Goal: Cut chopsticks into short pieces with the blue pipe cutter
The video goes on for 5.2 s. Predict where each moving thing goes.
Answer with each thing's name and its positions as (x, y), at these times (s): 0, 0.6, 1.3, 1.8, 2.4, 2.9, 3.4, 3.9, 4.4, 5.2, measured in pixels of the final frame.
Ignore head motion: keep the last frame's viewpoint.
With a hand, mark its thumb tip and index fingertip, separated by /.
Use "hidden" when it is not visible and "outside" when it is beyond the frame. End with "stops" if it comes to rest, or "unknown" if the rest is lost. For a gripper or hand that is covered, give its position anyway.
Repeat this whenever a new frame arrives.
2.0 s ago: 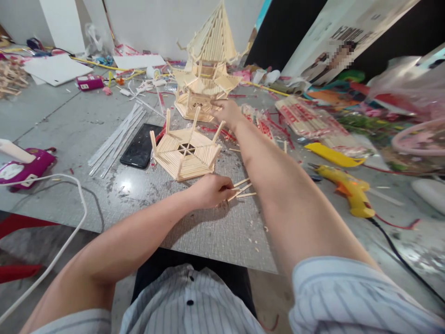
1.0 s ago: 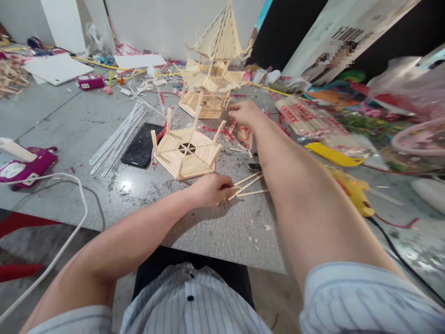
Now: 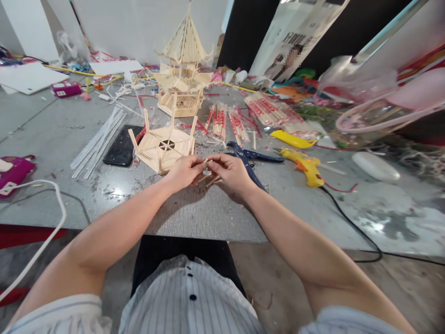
left hand: (207, 164)/(203, 171) (208, 168)/(203, 177) (210, 169)/(204, 180) (208, 169)/(202, 179) (209, 169)/(201, 178) (209, 168)/(203, 179) (208, 167)/(205, 173) (207, 166)/(209, 174) stops

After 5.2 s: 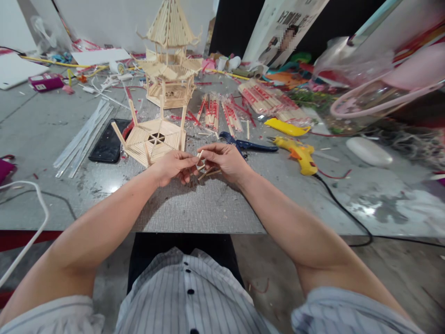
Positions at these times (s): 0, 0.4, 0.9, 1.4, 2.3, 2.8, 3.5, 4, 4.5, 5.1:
blue pipe cutter: (236, 144) (236, 144) (236, 144) (236, 144) (236, 144) (236, 144) (236, 144) (236, 144) (238, 129) (241, 99)
left hand: (201, 159)/(200, 167) (201, 160)/(196, 167) (201, 163)/(201, 169) (200, 161)/(198, 169) (196, 159)/(190, 165) (193, 158)/(189, 168) (194, 158)/(194, 165) (194, 158)/(194, 165) (194, 155)/(194, 163) (201, 155)/(200, 160)
right hand: (200, 154)/(198, 152) (200, 155)/(198, 151) (199, 157)/(199, 158) (198, 157)/(197, 156) (238, 149)/(243, 143) (208, 132)/(206, 132) (202, 134)/(199, 134) (214, 133)/(216, 133) unknown

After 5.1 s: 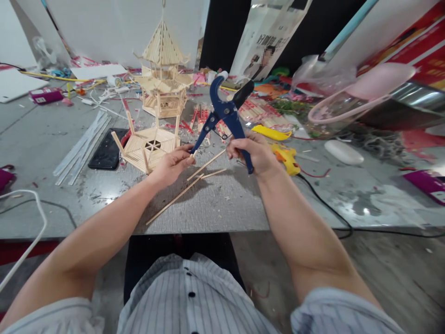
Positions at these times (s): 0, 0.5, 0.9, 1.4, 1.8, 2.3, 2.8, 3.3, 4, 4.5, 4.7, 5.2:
blue pipe cutter: (225, 112) (235, 119) (224, 134) (228, 131) (207, 143) (205, 142) (218, 129) (198, 149) (196, 152) stops
short chopstick pieces: (193, 156) (201, 162) (179, 141) (180, 142) (184, 143) (187, 146) (187, 148) (181, 146) (180, 149) stops
left hand: (195, 160)/(194, 165) (203, 166)/(203, 175) (181, 145)/(183, 153) (181, 146)/(181, 155) (185, 148)/(184, 157) (190, 149)/(187, 157) (189, 154)/(186, 158) (183, 153)/(182, 155) stops
right hand: (231, 144)/(234, 151) (216, 160)/(215, 147) (228, 158)/(211, 152) (221, 156)/(214, 150) (214, 164)/(202, 161) (209, 164)/(201, 161) (219, 158)/(219, 138) (214, 169)/(206, 147) (213, 170)/(206, 152) stops

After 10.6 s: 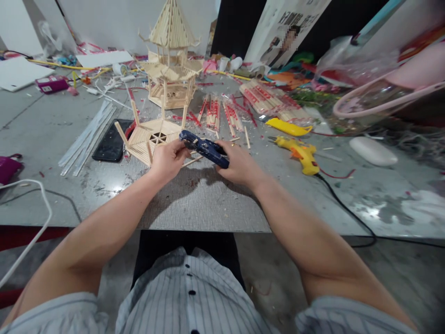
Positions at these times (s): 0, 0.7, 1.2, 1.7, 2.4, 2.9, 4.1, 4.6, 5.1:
right hand: (217, 167)/(208, 144) (217, 167)/(209, 144) (218, 166)/(209, 144) (217, 166)/(210, 144) (217, 165)/(211, 139) (217, 165)/(212, 140) (216, 167)/(212, 153) (216, 167)/(214, 157) (216, 167)/(217, 159)

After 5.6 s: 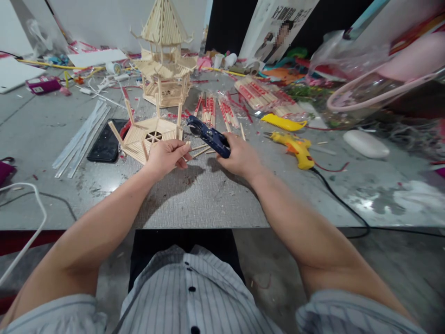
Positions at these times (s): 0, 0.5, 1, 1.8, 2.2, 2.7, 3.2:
short chopstick pieces: (188, 144) (193, 151) (190, 149) (190, 163) stops
left hand: (189, 146)/(189, 153) (194, 157)/(194, 161) (192, 153)/(190, 158) (189, 165)/(186, 165) (180, 159)/(179, 161) (178, 163)/(176, 165) (176, 159)/(173, 159)

